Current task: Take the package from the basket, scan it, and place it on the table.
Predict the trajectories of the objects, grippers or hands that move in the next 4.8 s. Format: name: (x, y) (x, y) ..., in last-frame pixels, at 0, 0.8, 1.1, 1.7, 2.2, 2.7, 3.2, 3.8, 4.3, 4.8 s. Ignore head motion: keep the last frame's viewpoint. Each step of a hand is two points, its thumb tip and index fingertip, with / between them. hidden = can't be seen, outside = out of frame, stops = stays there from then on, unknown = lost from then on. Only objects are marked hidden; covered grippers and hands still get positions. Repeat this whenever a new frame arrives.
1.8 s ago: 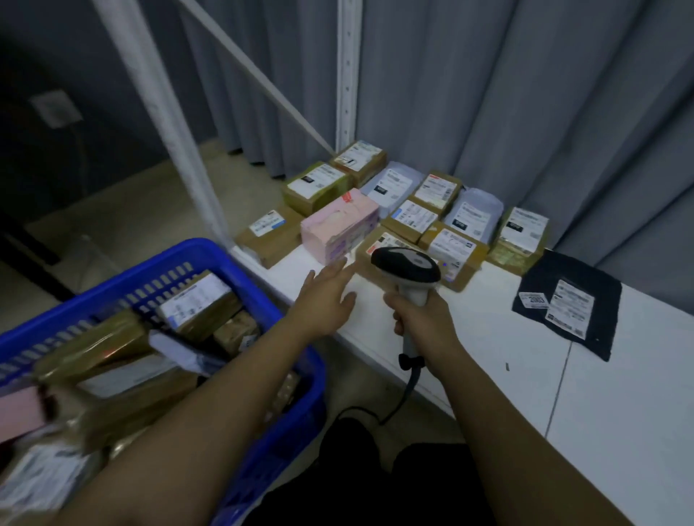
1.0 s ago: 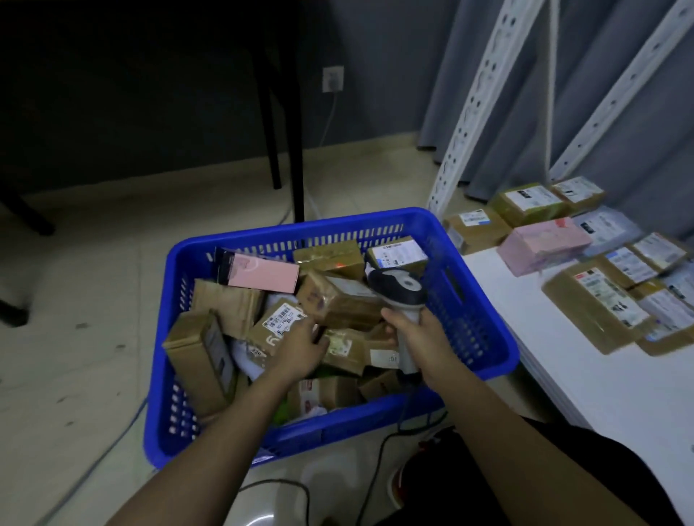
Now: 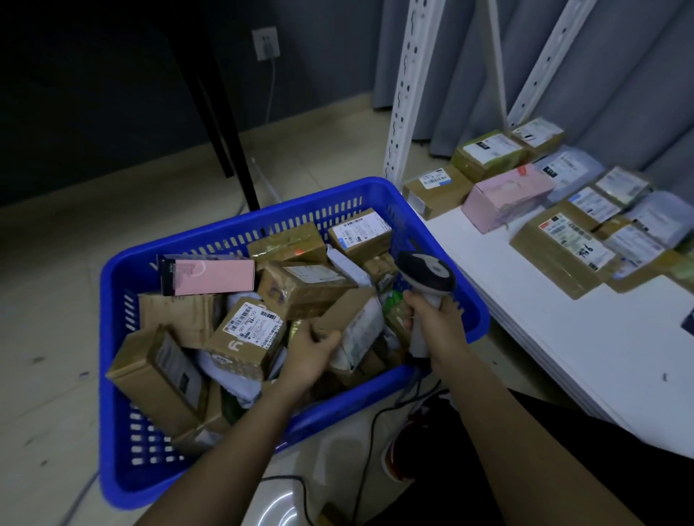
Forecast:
handheld barcode scanner: (426, 287) (472, 267) (449, 279) (407, 272) (404, 270) (454, 248) outside (632, 260) (606, 255) (585, 247)
brown box with large pale green-white label: (350, 328) (363, 298) (353, 298) (304, 271) (296, 249) (334, 240) (515, 251) (502, 245) (478, 230) (475, 227)
left hand: (339, 330)/(330, 322) (302, 285)/(329, 292) (280, 267)/(302, 275) (282, 297)/(249, 261) (272, 274)/(244, 240) (314, 262)/(283, 229) (504, 254)/(456, 231) (502, 214)/(493, 213) (486, 209)/(460, 191) (498, 243)/(479, 210)
right hand: (406, 293)/(408, 302) (430, 272)/(453, 255) (416, 285)/(434, 274) (386, 281)/(400, 262) (371, 297)/(385, 291) (417, 269)/(433, 275) (663, 269)/(668, 278) (605, 260)/(604, 262) (579, 254)/(577, 259) (558, 250)/(562, 255)

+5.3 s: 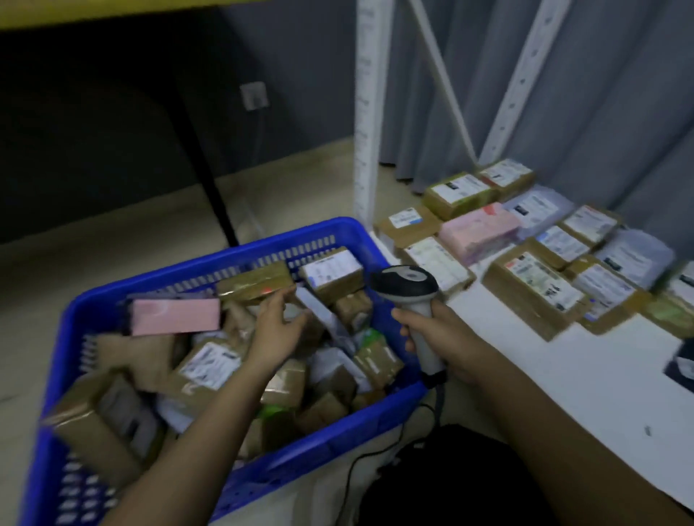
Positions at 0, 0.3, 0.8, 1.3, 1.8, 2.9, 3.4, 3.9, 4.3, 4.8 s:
handheld barcode scanner: (410, 298) (265, 326) (164, 385) (197, 390) (181, 348) (217, 343) (225, 340) (433, 255) (682, 339) outside
long brown box with 010 label: (105, 426) (105, 426) (95, 423) (82, 426) (145, 423) (188, 326) (193, 326) (305, 279) (529, 270) (632, 360)
left hand: (307, 314)/(295, 291) (145, 370)/(133, 358) (99, 408)/(50, 411) (55, 427)/(8, 410) (36, 398)/(47, 371) (153, 352)/(129, 316) (157, 351)/(134, 314) (286, 302)/(254, 259) (545, 283)/(502, 231) (667, 349)/(636, 327)
right hand: (392, 311)/(394, 314) (250, 346)/(253, 338) (143, 408)/(164, 390) (180, 416)/(189, 413) (138, 390)/(156, 361) (175, 381)/(195, 371) (190, 372)/(215, 375) (391, 264)/(409, 275) (636, 333)/(649, 341) outside

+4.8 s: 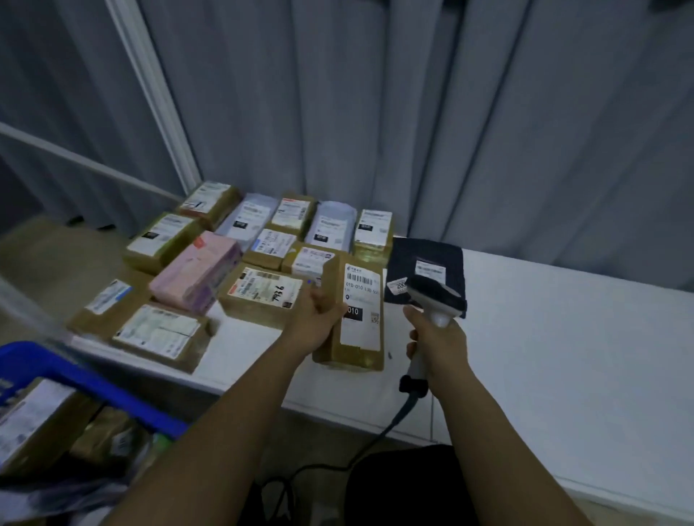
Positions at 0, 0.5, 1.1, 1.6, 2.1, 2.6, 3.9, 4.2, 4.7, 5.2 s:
handheld barcode scanner: (435, 307) (449, 306) (412, 302) (242, 353) outside outside (15, 518) outside outside outside
long brown box with 010 label: (354, 311) (361, 293) (361, 288) (370, 287) stops
left hand: (345, 303)/(327, 294) (377, 325)/(377, 309) (349, 325)/(354, 303) (95, 422)/(104, 403) outside outside outside outside outside outside
right hand: (406, 307)/(412, 316) (423, 305)/(429, 315) (384, 310)/(392, 312) (211, 377)/(228, 361) outside outside outside/(18, 510) outside outside outside

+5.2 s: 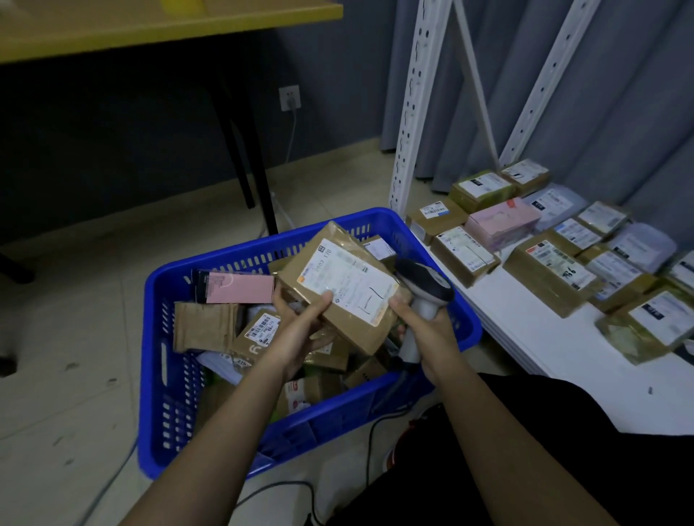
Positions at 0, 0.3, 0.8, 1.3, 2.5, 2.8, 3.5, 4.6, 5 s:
handheld barcode scanner: (424, 293) (432, 289) (406, 295) (386, 309) (604, 245) (662, 305) (640, 301) (389, 292) (308, 321)
wide taped brown box with white label: (344, 285) (352, 296) (317, 299) (312, 280) (476, 251) (549, 289) (521, 305) (529, 296) (529, 296)
left hand: (330, 298)/(292, 278) (312, 297)/(302, 294) (293, 323)/(282, 314) (291, 307)/(271, 290) (457, 265)/(440, 251) (531, 284)/(517, 275) (533, 337)/(562, 309) (331, 312)/(335, 302) (243, 350)/(233, 347)
right hand: (392, 300)/(407, 290) (397, 299)/(413, 287) (390, 306)/(395, 299) (364, 329)/(374, 328) (570, 248)/(584, 250) (626, 306)/(634, 311) (612, 306)/(618, 313) (375, 307)/(375, 308) (293, 335)/(294, 335)

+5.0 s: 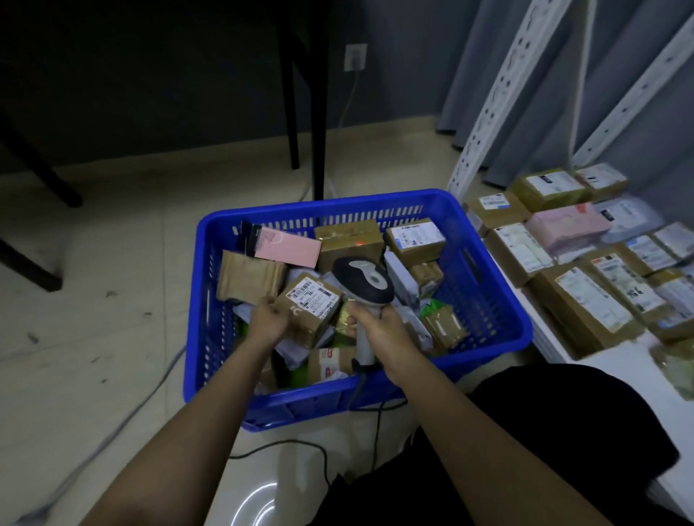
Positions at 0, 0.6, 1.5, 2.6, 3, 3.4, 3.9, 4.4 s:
handheld barcode scanner: (365, 293) (386, 299) (402, 259) (494, 241) outside outside outside outside
small brown box with white logo and label: (307, 305) (306, 307) (328, 249) (371, 229) (539, 238) (643, 257) outside outside
left hand: (288, 310)/(276, 305) (314, 310)/(290, 310) (320, 266)/(299, 229) (366, 246)/(338, 206) (542, 249)/(509, 208) (675, 260)/(609, 230) outside/(685, 228) outside
right hand: (349, 304)/(349, 305) (371, 306)/(372, 307) (381, 280)/(404, 255) (465, 254)/(479, 256) (665, 255)/(683, 262) outside outside outside

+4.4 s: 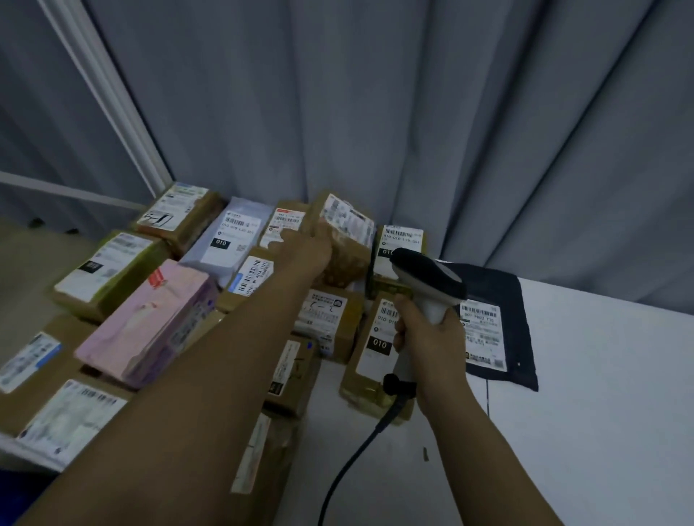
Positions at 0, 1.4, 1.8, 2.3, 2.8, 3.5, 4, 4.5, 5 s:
handheld barcode scanner: (427, 291) hidden hidden hidden outside hidden hidden hidden hidden
small brown box with white logo and label: (339, 235) (324, 263) stops

